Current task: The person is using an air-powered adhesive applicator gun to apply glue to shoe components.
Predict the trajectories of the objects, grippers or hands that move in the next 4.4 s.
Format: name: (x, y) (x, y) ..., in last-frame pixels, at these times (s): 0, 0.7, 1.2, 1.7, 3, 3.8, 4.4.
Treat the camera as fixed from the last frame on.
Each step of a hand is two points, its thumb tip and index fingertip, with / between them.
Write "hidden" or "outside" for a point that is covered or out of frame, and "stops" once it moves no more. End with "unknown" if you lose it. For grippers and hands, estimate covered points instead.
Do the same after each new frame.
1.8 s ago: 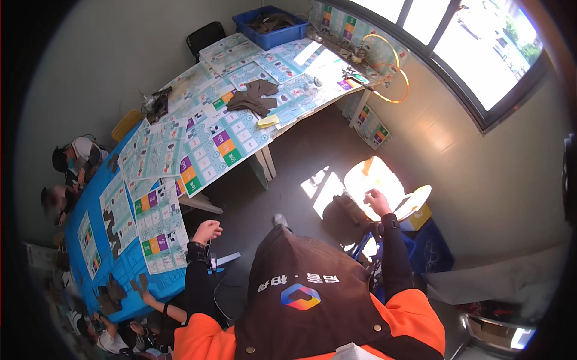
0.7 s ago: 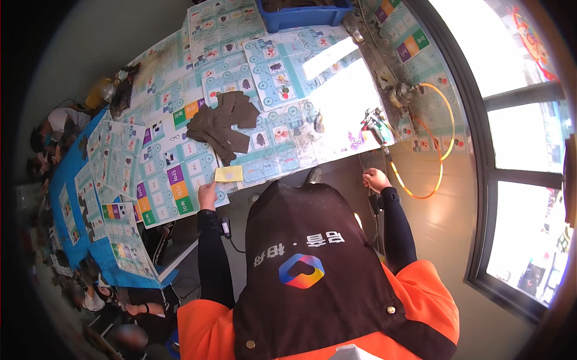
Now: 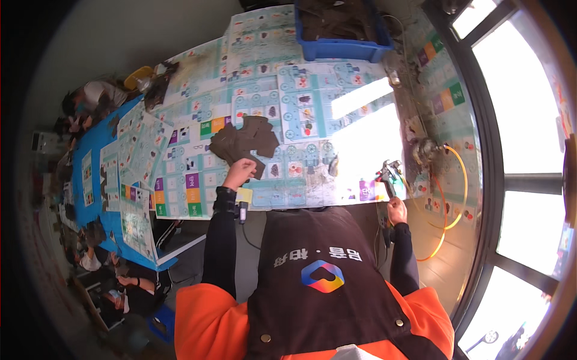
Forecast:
stack of brown V-shaped shoe pieces: (255, 136) (255, 136) (263, 137) (253, 133) (270, 140) (257, 90) (265, 106)
left hand: (256, 163)/(256, 164) (245, 153)/(239, 145) (253, 149)/(255, 143) (207, 123)/(207, 127) (262, 135)/(264, 112) (233, 90)/(233, 88) (249, 160)/(235, 160)
right hand: (391, 203)/(392, 201) (394, 221)/(394, 221) (395, 226)/(395, 227) (392, 226)/(391, 227) (387, 245)/(387, 246) (388, 232)/(388, 233) (389, 224)/(388, 225)

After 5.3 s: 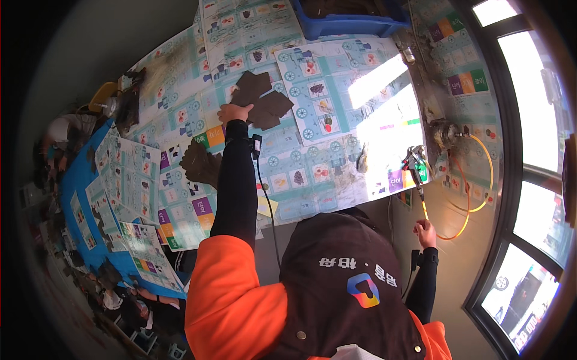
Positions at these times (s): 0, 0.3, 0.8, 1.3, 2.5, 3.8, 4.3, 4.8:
air-powered glue gun with yellow hose: (414, 162) (414, 162) (414, 162) (412, 162) (398, 173) (389, 162) (384, 150) (384, 151)
stack of brown V-shaped shoe pieces: (261, 101) (255, 109) (259, 138) stops
brown V-shaped shoe piece: hidden hidden hidden (254, 146) (318, 175) (351, 164) stops
left hand: (250, 103)/(228, 111) (245, 113)/(227, 115) (256, 155)/(239, 156) (251, 164)/(251, 163) (310, 184)/(305, 179) (340, 165)/(336, 159) (343, 162)/(342, 156) (342, 163)/(342, 157)
right hand: (418, 223)/(417, 223) (414, 227)/(413, 227) (415, 201)/(415, 201) (418, 185)/(420, 176) (399, 184)/(395, 175) (391, 172)/(388, 166) (384, 156)/(381, 152) (384, 155)/(381, 153)

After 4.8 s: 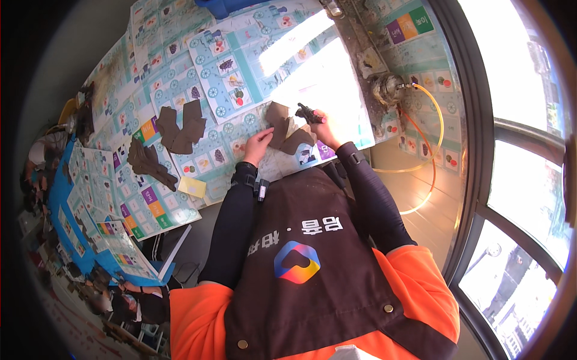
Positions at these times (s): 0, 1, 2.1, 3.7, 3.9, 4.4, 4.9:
air-powered glue gun with yellow hose: (309, 115) (309, 130) (307, 141) (318, 139) (330, 134) (314, 125) (311, 132)
right hand: (311, 120)/(306, 118) (313, 137)/(310, 135) (311, 152)/(308, 147) (323, 148)/(322, 144) (332, 145)/(332, 141) (316, 135)/(315, 132) (312, 141)/(309, 138)

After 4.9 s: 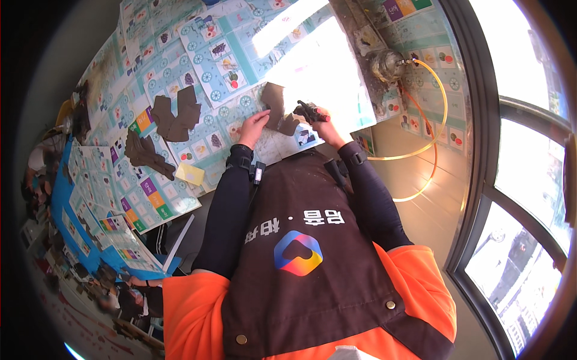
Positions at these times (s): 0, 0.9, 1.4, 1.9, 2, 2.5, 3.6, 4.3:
air-powered glue gun with yellow hose: (309, 112) (308, 123) (345, 115) (363, 132) (363, 138) (360, 135) (354, 118) (353, 120)
brown V-shaped shoe piece: (279, 114) (280, 113) (291, 115) (195, 22) (203, 32) stops
brown V-shaped shoe piece: hidden hidden hidden hidden hidden hidden (184, 114) (258, 103)
left hand: (268, 115)/(269, 110) (268, 115)/(270, 109) (285, 117)/(282, 115) (202, 37)/(203, 38) (206, 44)/(204, 46) (204, 47)/(200, 43) (184, 125)/(165, 125) (255, 115)/(253, 113)
right hand: (311, 121)/(308, 119) (312, 132)/(312, 132) (345, 128)/(343, 123) (364, 145)/(361, 133) (364, 150)/(361, 139) (361, 147)/(359, 136) (357, 132)/(351, 120) (355, 135)/(352, 125)

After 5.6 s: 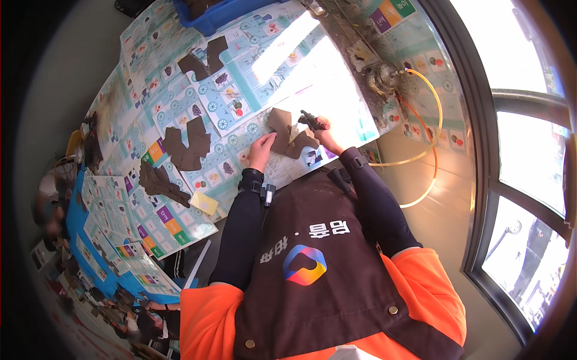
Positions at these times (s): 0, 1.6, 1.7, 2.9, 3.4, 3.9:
air-powered glue gun with yellow hose: (311, 121) (311, 147) (311, 147) (322, 143) (329, 139) (332, 137)
right hand: (314, 129)/(311, 127) (319, 156)/(315, 151) (318, 158)/(314, 152) (325, 156)/(322, 151) (332, 152)/(331, 147) (333, 150)/(333, 145)

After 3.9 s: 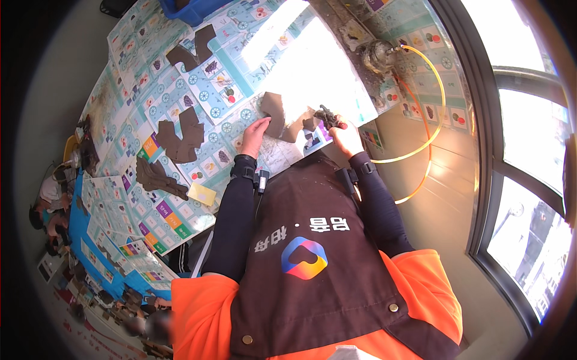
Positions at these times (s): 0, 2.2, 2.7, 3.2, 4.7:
air-powered glue gun with yellow hose: (328, 118) (358, 113) (348, 111) (346, 112) (306, 105)
brown V-shaped shoe piece: (281, 122) (228, 24) stops
brown V-shaped shoe piece: hidden hidden (187, 138) (209, 130) (284, 124)
left hand: (266, 122)/(269, 118) (204, 106)/(195, 108) (190, 147)/(171, 150) (201, 131)/(197, 133) (267, 121)/(267, 116)
right hand: (330, 131)/(329, 127) (362, 125)/(355, 117) (353, 123)/(345, 114) (351, 126)/(347, 114) (311, 113)/(307, 111)

